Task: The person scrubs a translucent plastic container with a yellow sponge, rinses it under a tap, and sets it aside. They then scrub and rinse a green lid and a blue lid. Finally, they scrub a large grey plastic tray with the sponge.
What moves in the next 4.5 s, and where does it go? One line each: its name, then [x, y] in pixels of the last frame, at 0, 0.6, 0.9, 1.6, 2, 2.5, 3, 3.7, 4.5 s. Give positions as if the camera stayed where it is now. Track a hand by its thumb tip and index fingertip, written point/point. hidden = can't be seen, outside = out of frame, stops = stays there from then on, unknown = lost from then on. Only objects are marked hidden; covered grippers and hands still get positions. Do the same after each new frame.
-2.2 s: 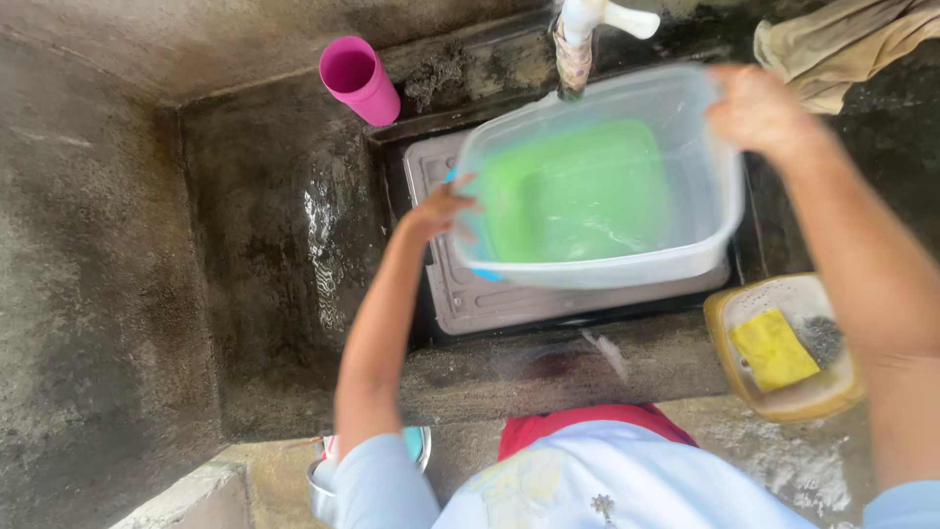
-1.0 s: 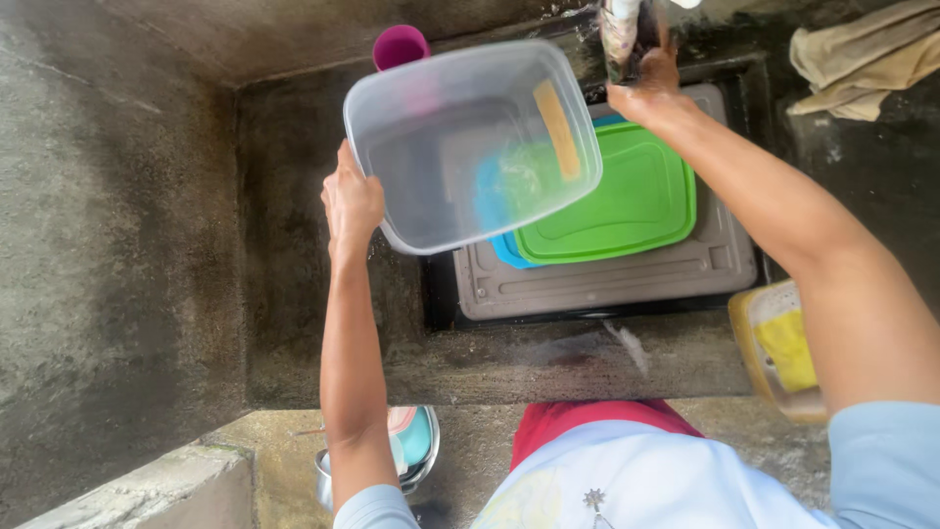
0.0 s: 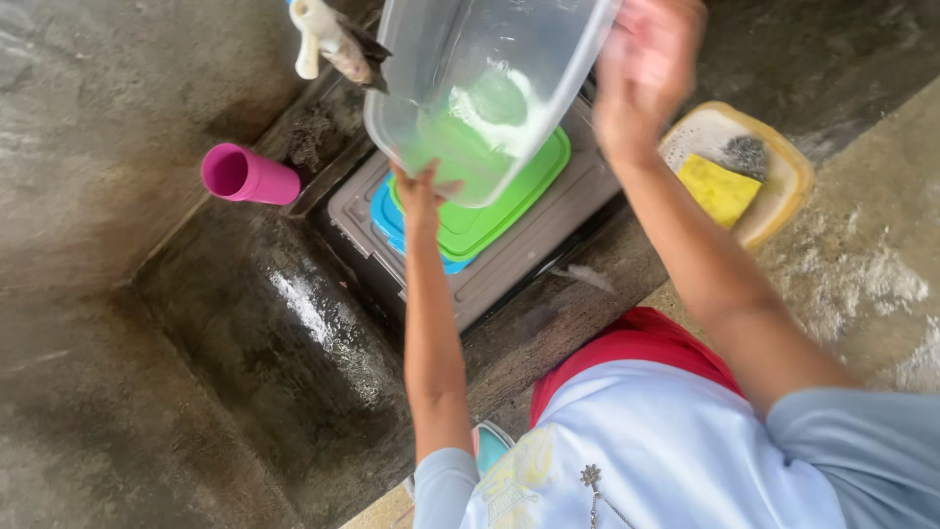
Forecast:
translucent plastic container: [488, 81] [547, 61] [477, 158] outside outside outside hidden hidden hidden
green plastic lid: [482, 184] [482, 184] [482, 184] [482, 184] [482, 184] [482, 184] [482, 184] [554, 137] [531, 188]
yellow sponge with green scouring side: [717, 191] [717, 191] [717, 191] [717, 191] [717, 191] [717, 191] [717, 191] [720, 171] [724, 148]
left hand: [434, 167]/[397, 148] [539, 150]/[525, 136] [562, 146]/[556, 133] outside outside outside [578, 156]/[545, 157] [494, 214]/[491, 217] [507, 269]/[482, 263]
right hand: [616, 44]/[629, 23] [533, 189]/[522, 187] [558, 174]/[552, 158] outside outside outside [669, 83]/[647, 50] [605, 82]/[589, 72] [712, 160]/[685, 137]

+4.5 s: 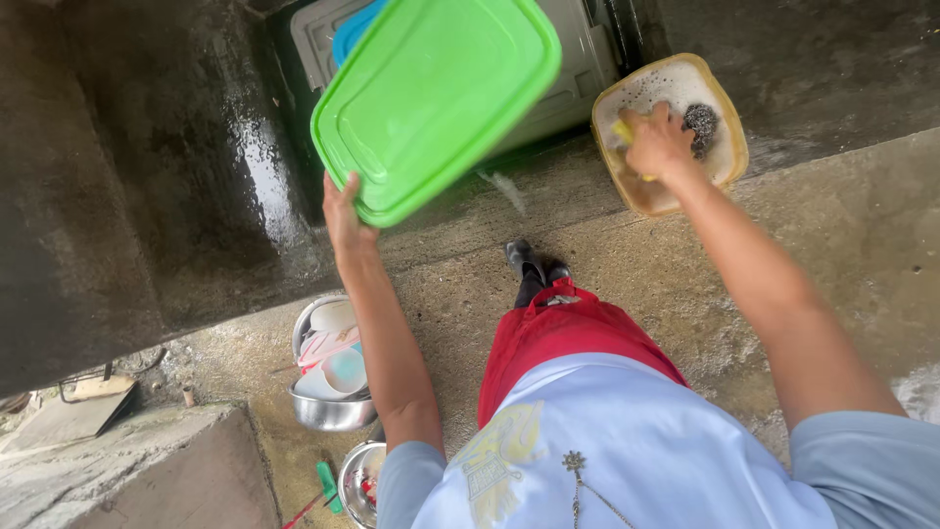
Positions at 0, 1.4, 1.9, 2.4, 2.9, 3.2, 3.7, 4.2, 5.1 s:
green plastic lid: [435, 96] [507, 175] [509, 185] [517, 163] [503, 172] [493, 178] [477, 182] [488, 196] [445, 191]
yellow sponge with green scouring side: [632, 138] [427, 218] [490, 128] [421, 235] [412, 190] [526, 81] [524, 139] [468, 123] [493, 119]
left hand: [359, 178]/[340, 160] [429, 247]/[444, 247] [433, 250]/[449, 251] [426, 249]/[447, 232] [424, 247]/[445, 237] [416, 248]/[434, 236] [403, 245]/[398, 231] [419, 256]/[417, 250] [377, 269]/[399, 262]
right hand: [634, 152]/[622, 113] [451, 228]/[443, 204] [516, 129]/[510, 113] [425, 251]/[423, 234] [427, 191]/[408, 169] [546, 83]/[555, 66] [549, 134]/[551, 127] [487, 111]/[488, 104] [533, 118]/[522, 85]

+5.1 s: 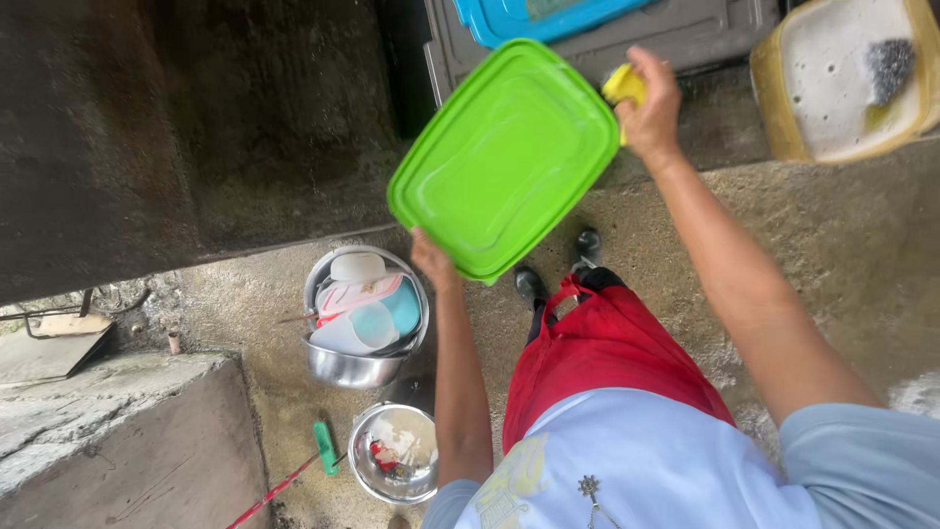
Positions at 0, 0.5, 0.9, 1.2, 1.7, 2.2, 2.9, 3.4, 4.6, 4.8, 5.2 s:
green plastic lid: [504, 159] [402, 153] [378, 163] stops
blue lid with white handle: [551, 15] [551, 15] outside outside outside [633, 171] [622, 177] [603, 182] [600, 187] [603, 186] [611, 185]
yellow sponge with green scouring side: [624, 91] outside outside outside [675, 96] [701, 149] [594, 120] [503, 145] [522, 104] [534, 100] [650, 82]
left hand: [414, 230]/[436, 225] [365, 217]/[332, 223] [499, 48]/[488, 61] outside [497, 28]/[494, 22] [518, 210]/[507, 197] [518, 233]/[510, 225] [523, 236]/[514, 223] [536, 238]/[521, 225] stops
right hand: [629, 97]/[630, 57] outside outside outside [718, 70]/[691, 60] [711, 134]/[709, 129] [584, 136]/[584, 122] [509, 162]/[502, 144] [521, 116]/[515, 109] [531, 112]/[523, 109] [645, 77]/[648, 77]

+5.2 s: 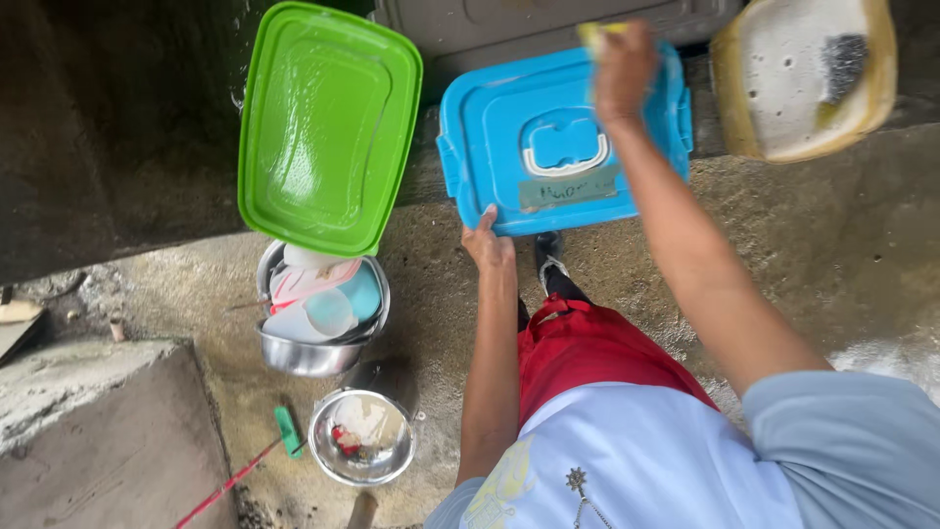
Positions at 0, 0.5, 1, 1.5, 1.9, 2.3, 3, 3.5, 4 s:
blue lid with white handle: [564, 140] [563, 139] [569, 122] [569, 121] [556, 119] [549, 124] [554, 126] [554, 108] [577, 52]
yellow sponge with green scouring side: [605, 41] [444, 163] [461, 167] [507, 203] [559, 195] [648, 57] [627, 108] [429, 92] outside
left hand: [497, 208]/[477, 193] [484, 210]/[474, 186] [424, 210]/[478, 175] [418, 211]/[475, 170] [465, 183]/[458, 167] [470, 188]/[456, 180] [465, 186]/[452, 178] [476, 178]/[459, 162] [496, 134]/[495, 113]
right hand: [600, 36]/[603, 36] [452, 174]/[437, 163] [456, 178]/[451, 167] [515, 216]/[505, 210] [567, 203]/[561, 201] [663, 78]/[657, 88] [630, 106]/[630, 85] [437, 102]/[417, 89] outside

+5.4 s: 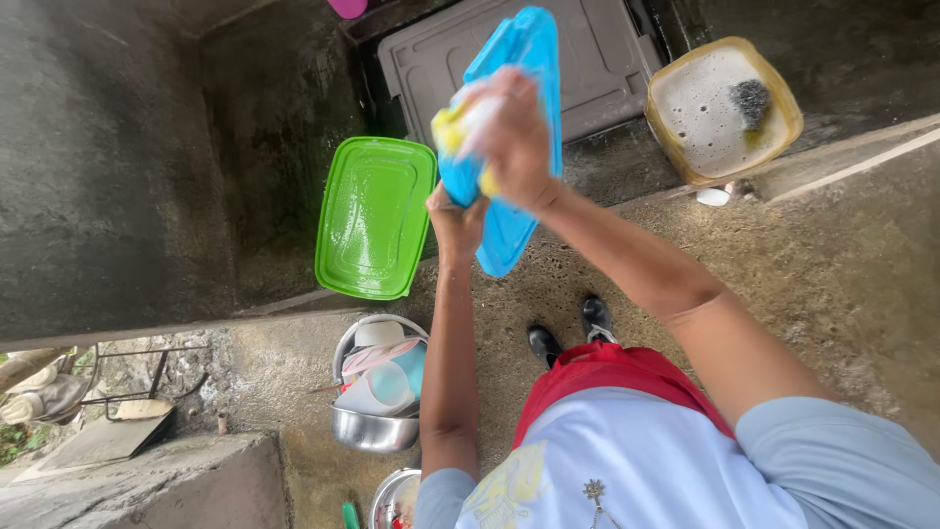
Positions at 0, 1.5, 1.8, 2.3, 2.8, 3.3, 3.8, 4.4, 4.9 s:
green plastic lid: [374, 217] [374, 217] [374, 217] [374, 217] [371, 165] [505, 38] outside outside outside
blue lid with white handle: [507, 147] [538, 170] [534, 172] [561, 176] stops
yellow sponge with green scouring side: [463, 137] [471, 169] [563, 203] [500, 214] [584, 136] [659, 109] [757, 74] stops
left hand: [483, 188]/[480, 181] [472, 244]/[441, 223] [467, 243]/[441, 223] [458, 251]/[430, 246] [380, 241]/[358, 238] [441, 138]/[432, 123] [436, 70]/[427, 56] [431, 40]/[422, 23] [430, 60]/[433, 52]
right hand: [473, 124]/[474, 127] [480, 180]/[480, 167] [570, 207]/[563, 203] [509, 222]/[503, 211] [589, 148]/[588, 136] outside outside outside outside

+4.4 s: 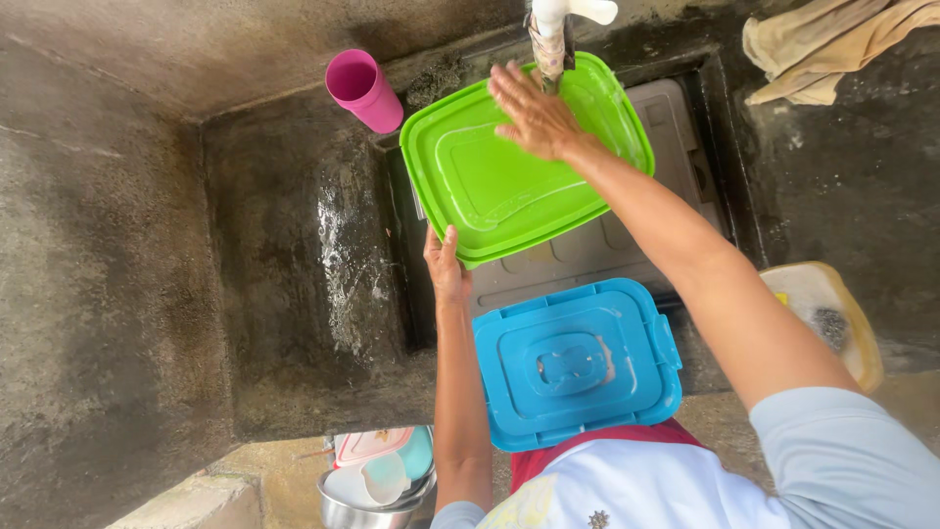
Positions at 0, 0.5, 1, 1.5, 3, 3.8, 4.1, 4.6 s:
green plastic lid: [526, 157] [534, 161] [646, 117] [495, 158] [553, 191] [579, 139] [529, 193] [541, 198]
left hand: [451, 229]/[445, 209] [448, 229]/[452, 216] [499, 146]/[504, 141] [410, 252]/[444, 237] [581, 89]/[549, 77] [489, 201]/[469, 183] [484, 248]/[485, 236] [422, 251]/[446, 236]
right hand: [505, 109]/[513, 68] [631, 81]/[631, 59] [781, 100]/[769, 107] [526, 76]/[536, 66] [622, 136]/[615, 124] [693, 156]/[688, 133] [518, 194]/[534, 148] [614, 99]/[625, 79]

